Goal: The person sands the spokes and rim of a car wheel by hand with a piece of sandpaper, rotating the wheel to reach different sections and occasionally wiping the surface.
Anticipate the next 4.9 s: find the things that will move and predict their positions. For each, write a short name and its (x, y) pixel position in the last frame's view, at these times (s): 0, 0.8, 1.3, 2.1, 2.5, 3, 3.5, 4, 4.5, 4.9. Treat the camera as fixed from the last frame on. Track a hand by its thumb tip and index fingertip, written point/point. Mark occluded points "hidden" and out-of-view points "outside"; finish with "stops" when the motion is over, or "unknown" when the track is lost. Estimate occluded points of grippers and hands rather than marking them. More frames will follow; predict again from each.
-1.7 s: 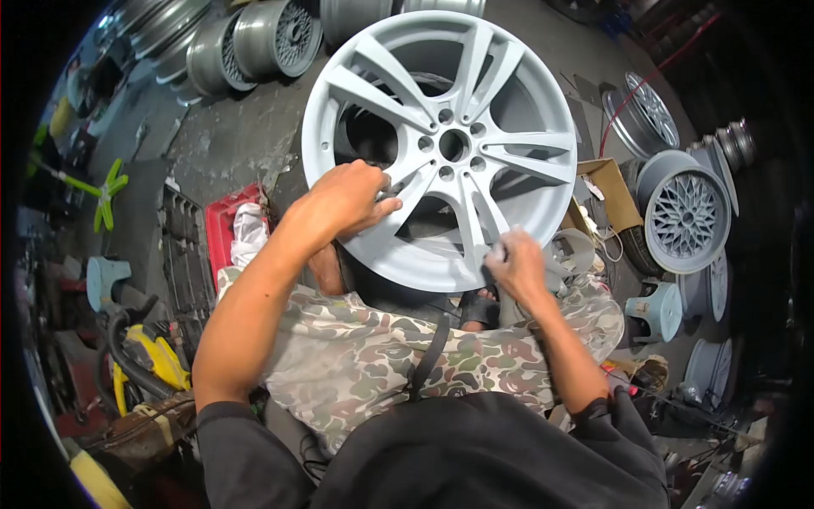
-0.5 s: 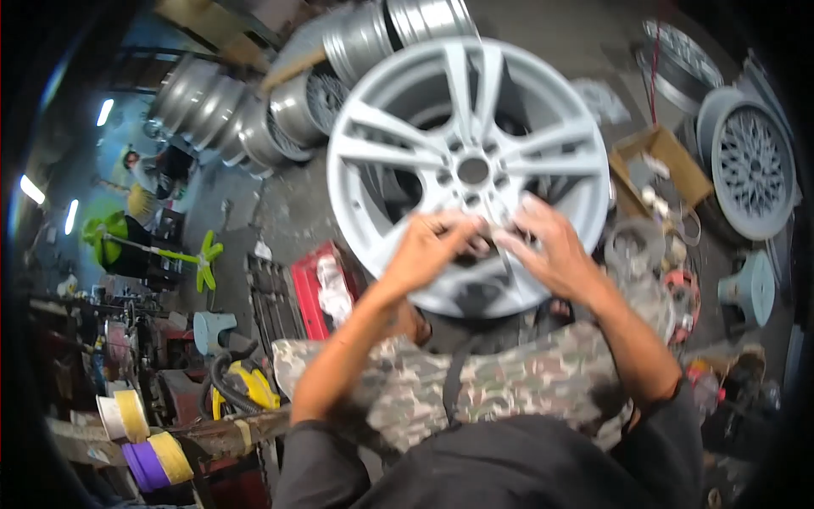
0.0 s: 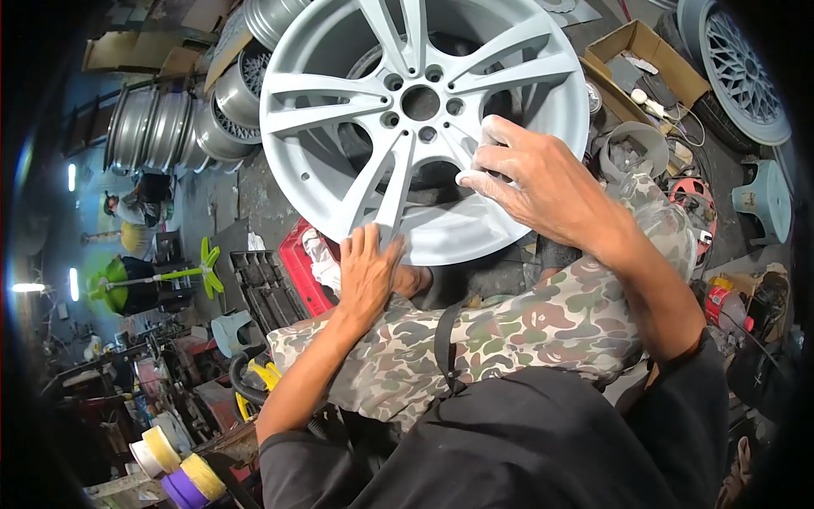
small folded piece of sandpaper: (411, 209) (399, 232) (398, 223) (394, 248) (354, 241) (370, 244) (360, 241) (364, 229) (365, 229) (391, 256)
left hand: (393, 258)/(401, 236) (395, 254)/(396, 236) (387, 244)/(396, 218) (385, 281)/(390, 244) (360, 268)/(371, 244) (378, 270)/(373, 245) (366, 256)/(366, 241) (366, 232)/(366, 229) (365, 229)/(369, 242) (377, 283)/(390, 247)
right hand: (471, 184)/(489, 172) (481, 212)/(498, 202) (487, 211)/(497, 200) (499, 217)/(514, 208) (507, 217)/(517, 206) (476, 229)/(487, 217) (488, 227)/(498, 214) (488, 230)/(503, 218) stops

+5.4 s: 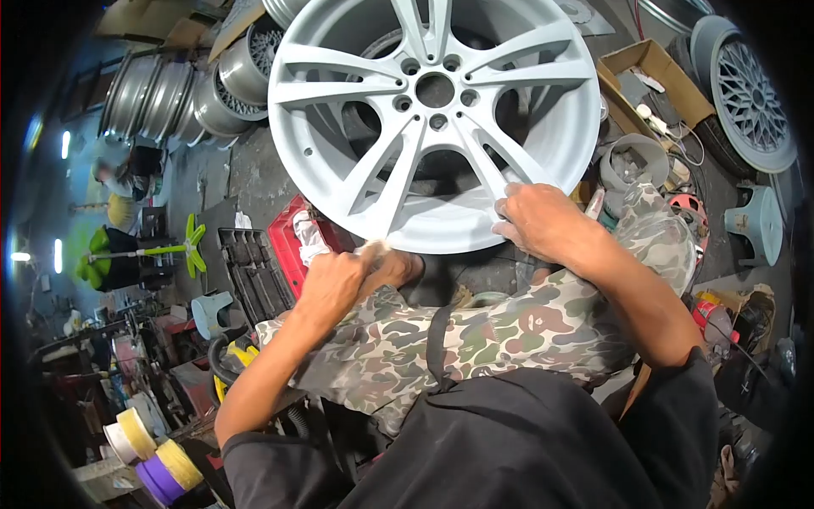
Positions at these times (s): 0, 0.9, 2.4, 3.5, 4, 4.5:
light grey split-spoke car wheel: (435, 99) (443, 97) (445, 98) (432, 100) (430, 101) (414, 103)
small folded piece of sandpaper: (378, 248) (414, 182) (400, 226) hidden (474, 192) (495, 187)
left hand: (363, 273)/(379, 240) (396, 206)/(399, 196) (391, 250)/(403, 229) (479, 223)/(475, 219) (469, 183)/(467, 188) (435, 189)/(400, 148)
right hand: (499, 230)/(513, 218) (484, 232)/(498, 221) (499, 234)/(508, 221) (512, 196)/(527, 187) (521, 194)/(527, 180) (496, 190)/(512, 184)

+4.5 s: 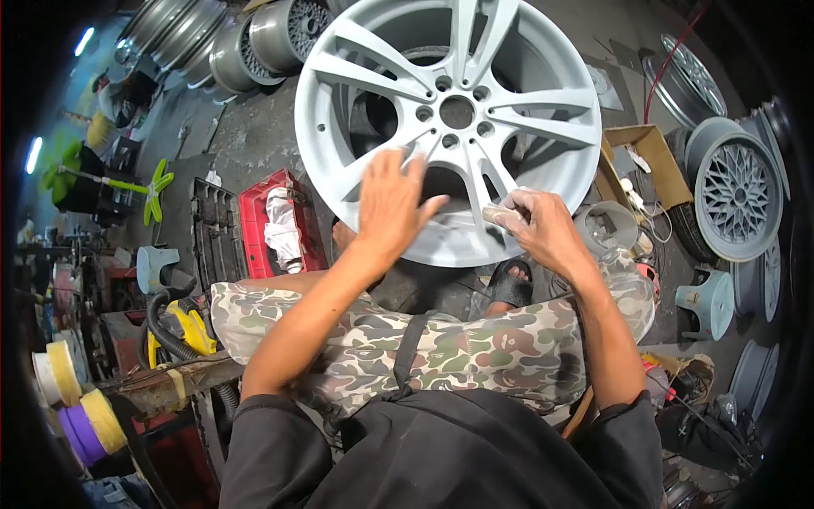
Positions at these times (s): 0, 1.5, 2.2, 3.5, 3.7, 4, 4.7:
light grey split-spoke car wheel: (452, 118) (423, 120) (441, 117) (452, 113) stops
small folded piece of sandpaper: (497, 214) (465, 151) (521, 158) (455, 182) (390, 197) (365, 181) (411, 227)
left hand: (439, 201)/(421, 153) (323, 137)/(316, 141) (323, 131)/(314, 144) (326, 70)/(330, 99) (327, 74)/(324, 92) (330, 65)/(327, 75) (339, 67)/(332, 67)
right hand: (499, 216)/(512, 215) (459, 164)/(455, 150) (505, 170)/(508, 168) (452, 187)/(450, 178) (387, 207)/(383, 198) (372, 188)/(366, 181) (406, 222)/(413, 224)

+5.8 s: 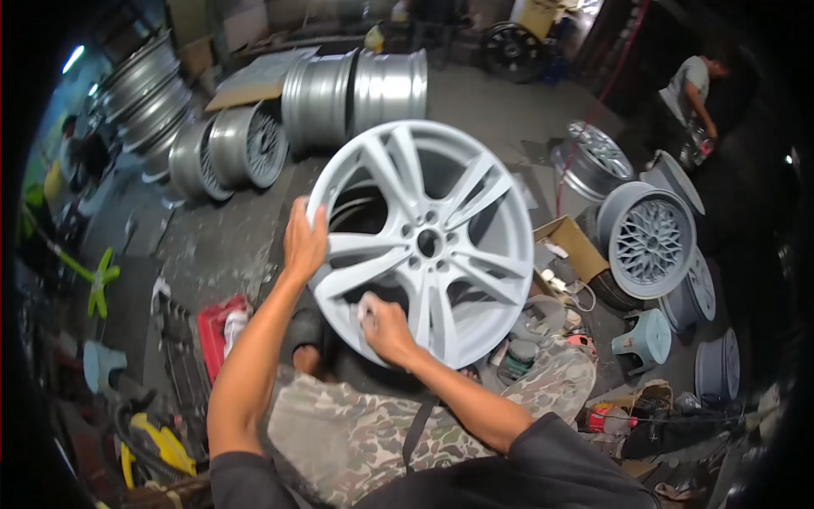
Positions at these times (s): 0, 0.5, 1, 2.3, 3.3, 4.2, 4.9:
small folded piece of sandpaper: (365, 309) (387, 332) (390, 328) (385, 342) (465, 297) (400, 357) (342, 307)
left hand: (321, 208)/(313, 203) (318, 217)/(310, 205) (276, 226)/(270, 214) (281, 240)/(278, 219) (354, 354)/(351, 329) (292, 250)/(289, 246) (329, 279)/(304, 280)
right hand: (370, 317)/(365, 314) (394, 343)/(390, 333) (392, 339)/(392, 336) (394, 368)/(382, 348) (474, 301)/(469, 296) (403, 370)/(393, 360) (345, 311)/(336, 302)

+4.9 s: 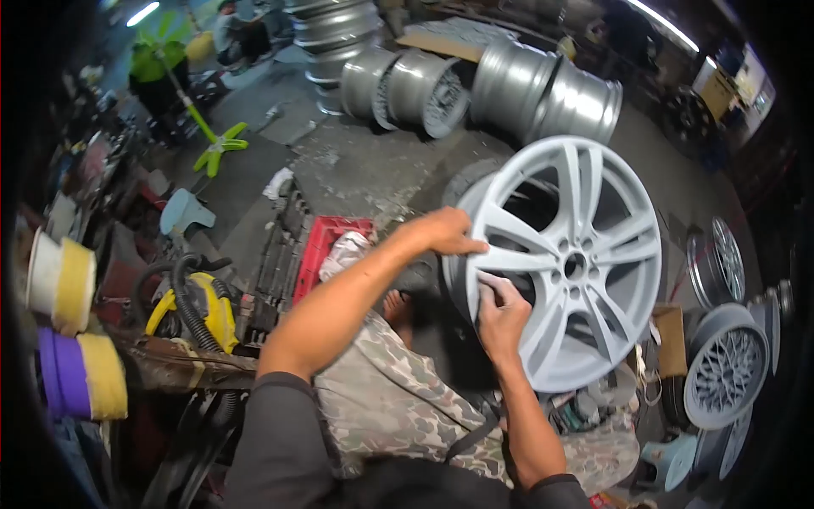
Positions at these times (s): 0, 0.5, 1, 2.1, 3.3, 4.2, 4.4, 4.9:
small folded piece of sandpaper: (487, 282) (499, 302) (508, 319) (496, 299) (490, 316) (560, 297) (542, 327) (524, 342)
left hand: (485, 252)/(455, 240) (497, 298)/(486, 290) (475, 310)/(480, 289) (455, 231)/(446, 225) (467, 246)/(458, 238) (488, 248)/(484, 228) (489, 258)/(515, 219) (513, 270)/(523, 232)
right hand: (488, 288)/(484, 275) (493, 295)/(494, 296) (503, 317)/(507, 319) (493, 300)/(499, 306) (493, 314)/(496, 317) (558, 295)/(563, 281) (544, 343)/(537, 325) (522, 352)/(521, 341)

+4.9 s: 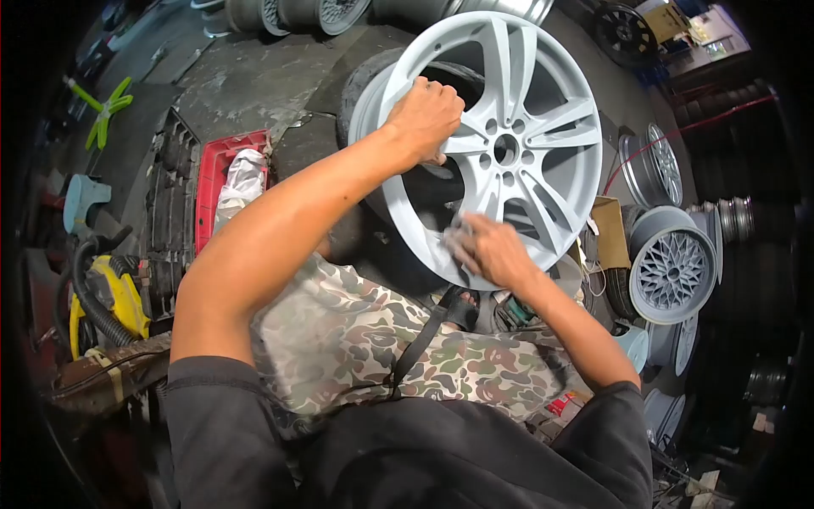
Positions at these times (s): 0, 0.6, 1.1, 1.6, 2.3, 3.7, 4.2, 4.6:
small folded piece of sandpaper: (457, 238) (454, 258) (475, 258) (466, 212) (472, 224) (465, 138) (469, 140) (460, 135)
left hand: (432, 155)/(441, 111) (445, 145)/(434, 104) (446, 131)/(439, 103) (435, 109)/(430, 85) (519, 424)/(542, 387) (386, 161)/(393, 130) (420, 180)/(409, 131) (417, 180)/(410, 131)
right hand: (456, 249)/(453, 237) (447, 270)/(451, 262) (475, 257)/(471, 252) (464, 219)/(467, 215) (474, 237)/(473, 226) (464, 136)/(460, 142) (477, 149)/(464, 139) (473, 147)/(448, 134)

